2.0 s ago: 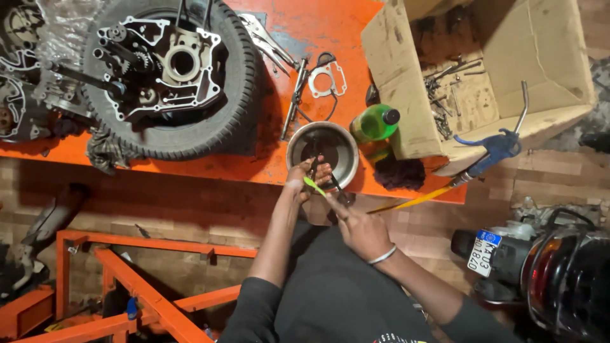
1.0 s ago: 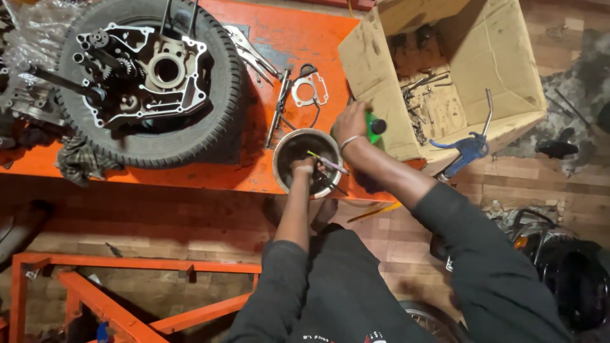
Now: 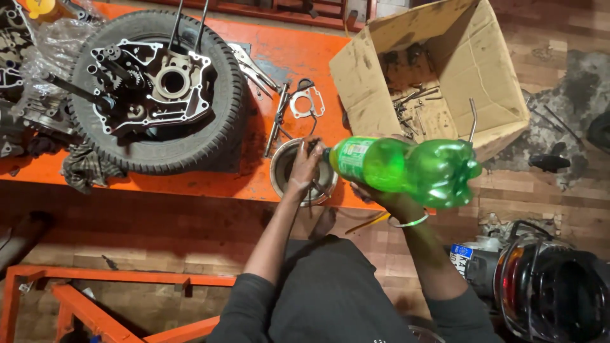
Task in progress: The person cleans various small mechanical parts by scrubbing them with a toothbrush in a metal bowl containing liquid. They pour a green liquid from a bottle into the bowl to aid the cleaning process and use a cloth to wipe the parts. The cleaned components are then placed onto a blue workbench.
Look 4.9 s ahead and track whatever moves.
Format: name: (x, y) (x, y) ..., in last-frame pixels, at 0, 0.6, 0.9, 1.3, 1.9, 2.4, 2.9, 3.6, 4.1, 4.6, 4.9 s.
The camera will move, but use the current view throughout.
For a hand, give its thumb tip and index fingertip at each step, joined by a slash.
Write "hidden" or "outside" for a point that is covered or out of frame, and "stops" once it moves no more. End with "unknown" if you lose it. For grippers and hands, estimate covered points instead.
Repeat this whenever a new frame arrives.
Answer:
green plastic bottle: (400, 167) (430, 157) (424, 165) (428, 165) (417, 160) (429, 166) (439, 169) (408, 176) (408, 173) (413, 158) (430, 140)
bunch of long black rods: (310, 173) (318, 158) (322, 157) (328, 153) (324, 144) (321, 146) (313, 143) (297, 139) (304, 156) (327, 151) (316, 153)
left hand: (319, 151)/(318, 141) (332, 139)/(333, 126) (335, 134)/(335, 136) (334, 144)/(334, 130) (321, 134)/(320, 127) (312, 136)/(314, 124) (303, 133)/(304, 122) (296, 123)/(279, 119) (308, 129)/(291, 120) (332, 143)/(329, 130) (323, 152)/(317, 139)
right hand: (356, 182)/(363, 174) (371, 176)/(379, 154) (379, 174)/(387, 151) (387, 172)/(393, 149) (407, 186)/(410, 167) (379, 184)/(381, 160) (382, 191)/(387, 161) (367, 182)/(373, 153) (356, 178)/(358, 159) (369, 177)/(369, 169) (372, 162)/(387, 140)

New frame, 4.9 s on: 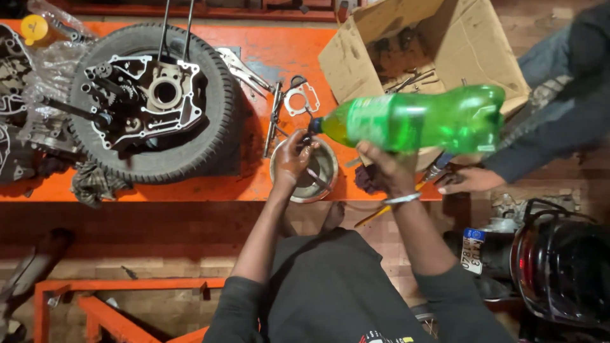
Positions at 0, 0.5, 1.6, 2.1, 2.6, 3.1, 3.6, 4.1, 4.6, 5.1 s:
green plastic bottle: (410, 122) (313, 135) (338, 125) stops
bunch of long black rods: (305, 145) (258, 159) (289, 153) (276, 153) (282, 160) (288, 156) (283, 158) (297, 165) stops
left hand: (312, 142)/(305, 130) (258, 153)/(247, 146) (286, 147)/(286, 140) (272, 146)/(270, 136) (289, 165)/(282, 152) (283, 158)/(282, 147) (259, 149)/(257, 142) (258, 151)/(257, 141) stops
right hand: (355, 149)/(370, 125) (334, 120)/(303, 123) (384, 208)/(379, 206) outside (578, 142)/(564, 133) (474, 152)/(487, 139) (459, 143)/(470, 124) (399, 160)/(398, 155) (349, 176)/(347, 174) (350, 180)/(349, 183)

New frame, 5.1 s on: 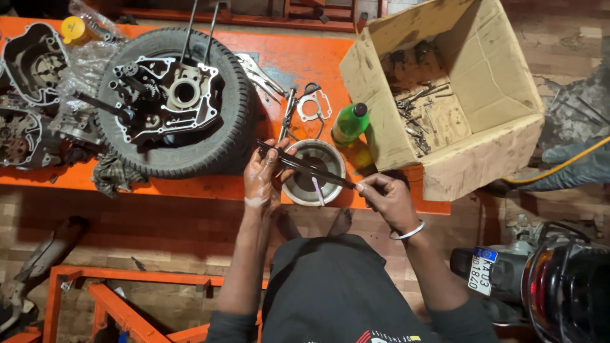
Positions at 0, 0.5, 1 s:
left hand: (271, 150)/(270, 140) (282, 153)/(280, 146) (290, 163)/(291, 155)
right hand: (361, 186)/(360, 188) (353, 193)/(350, 193) (341, 195)/(339, 194)

